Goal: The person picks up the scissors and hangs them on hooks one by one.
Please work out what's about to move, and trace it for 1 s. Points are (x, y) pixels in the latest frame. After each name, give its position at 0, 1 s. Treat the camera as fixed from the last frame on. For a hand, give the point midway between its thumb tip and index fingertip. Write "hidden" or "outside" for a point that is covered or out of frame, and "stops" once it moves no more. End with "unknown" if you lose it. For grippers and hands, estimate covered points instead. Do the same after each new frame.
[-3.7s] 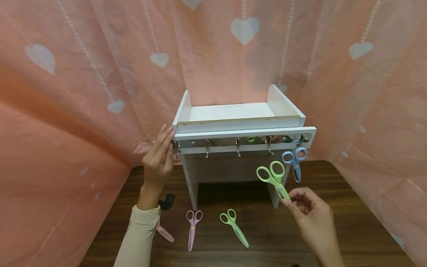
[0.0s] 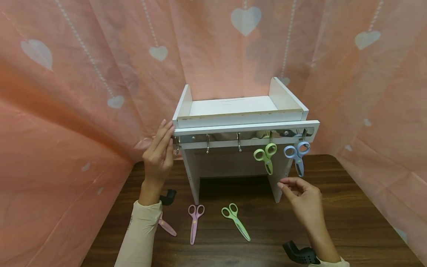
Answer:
right hand: (283, 182) (275, 188)

